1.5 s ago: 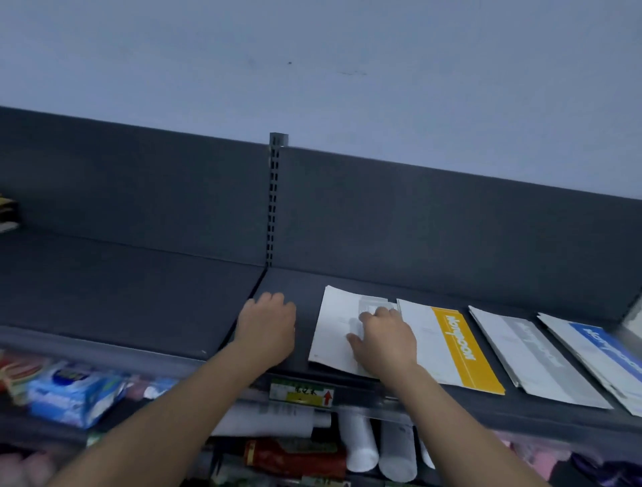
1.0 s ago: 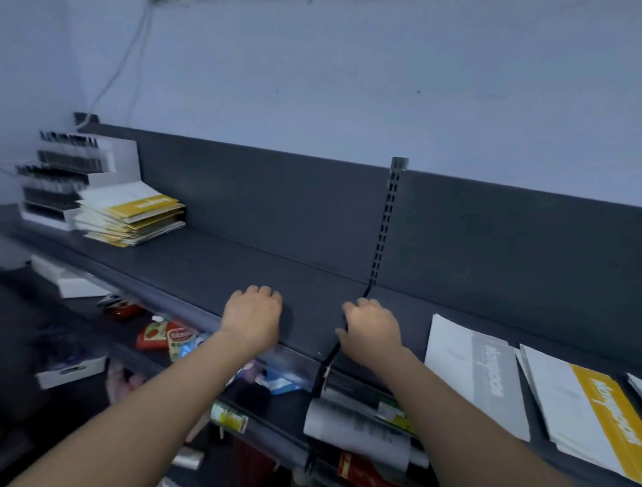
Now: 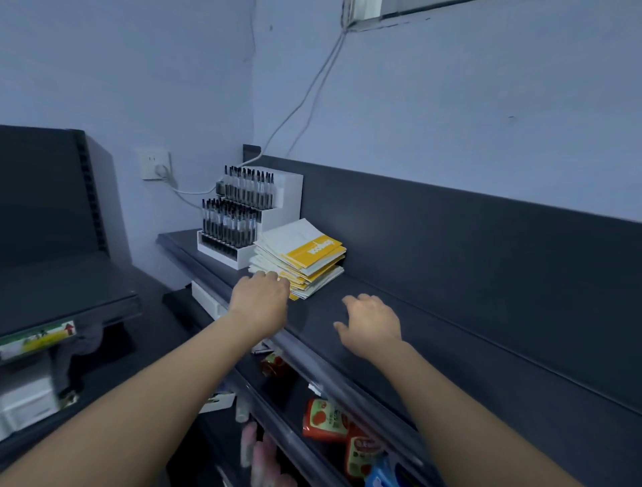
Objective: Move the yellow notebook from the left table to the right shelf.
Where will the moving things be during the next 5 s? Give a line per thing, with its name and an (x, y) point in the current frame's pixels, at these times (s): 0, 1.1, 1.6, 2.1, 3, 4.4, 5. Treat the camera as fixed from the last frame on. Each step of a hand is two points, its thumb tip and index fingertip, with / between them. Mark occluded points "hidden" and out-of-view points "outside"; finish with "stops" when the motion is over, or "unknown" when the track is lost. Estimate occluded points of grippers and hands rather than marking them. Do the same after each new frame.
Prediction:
yellow and white notebook bunch: (302, 244) (292, 242) (290, 240) (299, 245) (419, 299) outside outside
left hand: (283, 297)/(280, 284) (274, 232)/(259, 225) (270, 233)/(254, 232) (264, 232)/(259, 237) (368, 288)/(370, 288) outside outside
right hand: (335, 317)/(344, 299) (285, 263)/(297, 256) (283, 250)/(299, 250) (285, 246)/(295, 238) (421, 321)/(441, 299) outside outside

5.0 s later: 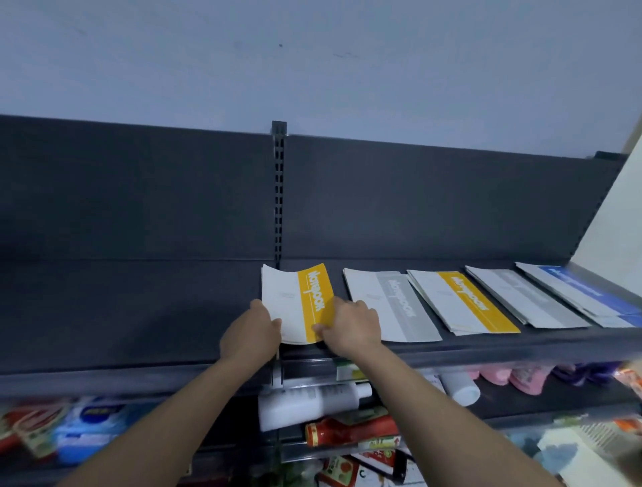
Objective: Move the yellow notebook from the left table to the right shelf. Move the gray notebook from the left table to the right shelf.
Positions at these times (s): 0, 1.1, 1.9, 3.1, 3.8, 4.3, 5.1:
left hand: (274, 314)/(261, 318) (169, 311)/(159, 297) outside outside outside outside outside
right hand: (316, 319)/(333, 310) (241, 308)/(251, 288) outside outside outside outside outside

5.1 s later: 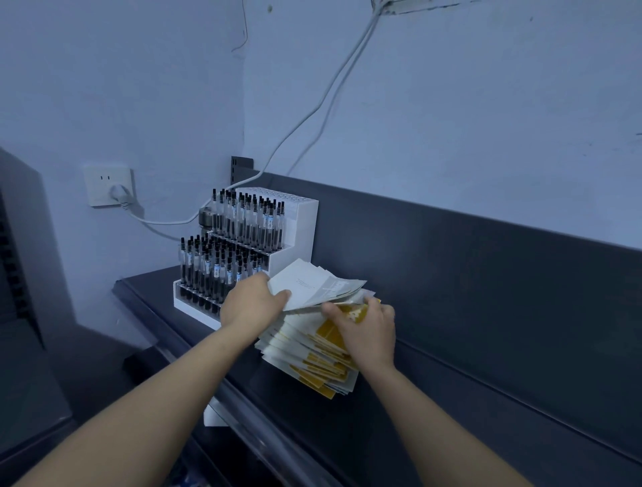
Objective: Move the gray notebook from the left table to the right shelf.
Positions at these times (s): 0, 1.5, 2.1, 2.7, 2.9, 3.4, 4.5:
gray and white notebook bunch: (313, 286) (532, 383) outside outside hidden hidden hidden
left hand: (285, 288)/(272, 286) (508, 390)/(500, 390) outside unknown
right hand: (324, 302)/(355, 297) outside/(636, 415) outside unknown

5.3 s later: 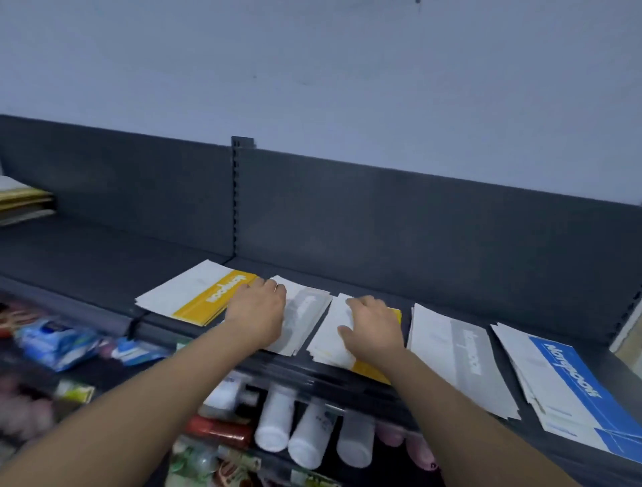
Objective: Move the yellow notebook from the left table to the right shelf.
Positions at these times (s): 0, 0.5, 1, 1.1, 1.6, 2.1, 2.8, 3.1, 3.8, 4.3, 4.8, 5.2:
yellow and white notebook bunch: (20, 190) (20, 190) (20, 190) (20, 190) (20, 190) (20, 190) outside outside outside outside outside outside
left hand: (281, 306)/(280, 285) (123, 293)/(124, 276) outside outside outside outside outside outside outside outside outside outside
right hand: (340, 321)/(348, 297) (192, 302)/(202, 282) (41, 279)/(62, 260) (23, 277)/(44, 260) outside/(1, 236) outside outside outside outside outside outside outside

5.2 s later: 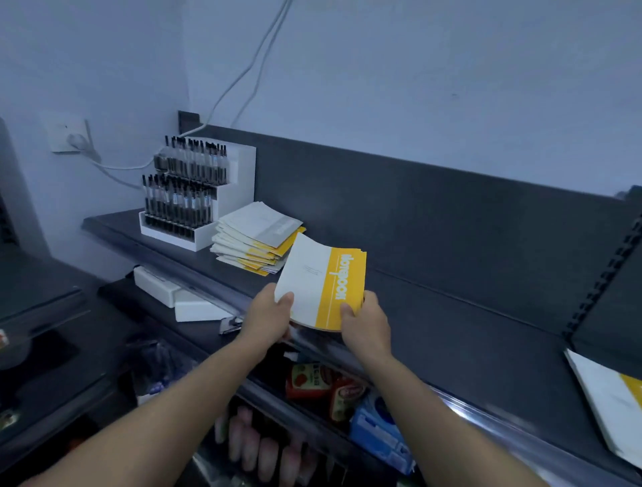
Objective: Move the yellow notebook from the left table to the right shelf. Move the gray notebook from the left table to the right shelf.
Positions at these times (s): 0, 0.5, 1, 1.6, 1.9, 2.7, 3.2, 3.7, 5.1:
yellow and white notebook bunch: (322, 283) (450, 346) outside outside outside outside outside outside hidden
left hand: (286, 290)/(290, 292) (393, 336)/(396, 344) (584, 416)/(582, 430) outside outside outside outside outside (275, 287)/(265, 277)
right hand: (347, 300)/(354, 299) (468, 363)/(474, 355) outside outside outside outside outside outside (322, 301)/(326, 278)

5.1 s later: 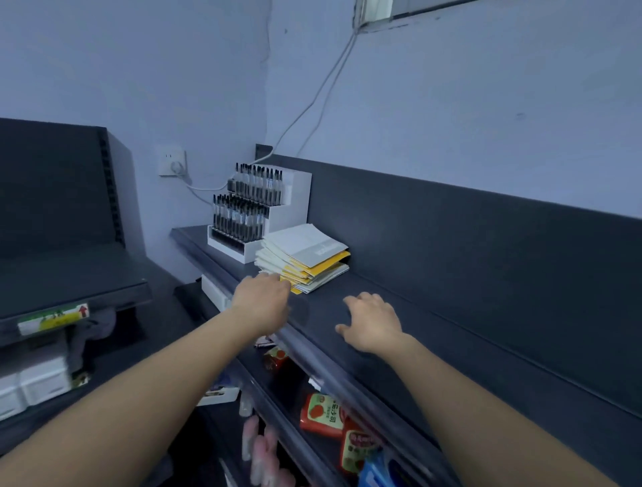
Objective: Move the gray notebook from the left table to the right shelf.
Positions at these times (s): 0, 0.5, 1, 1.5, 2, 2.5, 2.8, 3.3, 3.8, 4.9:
gray and white notebook bunch: (306, 244) (306, 244) (300, 237) (292, 236) (287, 240) (294, 262) (304, 273) (334, 304) (456, 360) outside
left hand: (288, 299)/(282, 289) (282, 251)/(273, 245) (283, 233)/(274, 229) (279, 232)/(264, 230) (268, 234)/(262, 243) (271, 256)/(271, 264) (269, 268)/(273, 281) (290, 297)/(288, 316) (402, 352)/(397, 377) outside
right hand: (335, 322)/(346, 300) (305, 267)/(318, 263) (283, 256)/(308, 257) (283, 256)/(303, 242) (285, 266)/(308, 246) (312, 270)/(317, 280) (328, 285)/(327, 289) (364, 325)/(359, 330) (508, 402)/(505, 402) outside

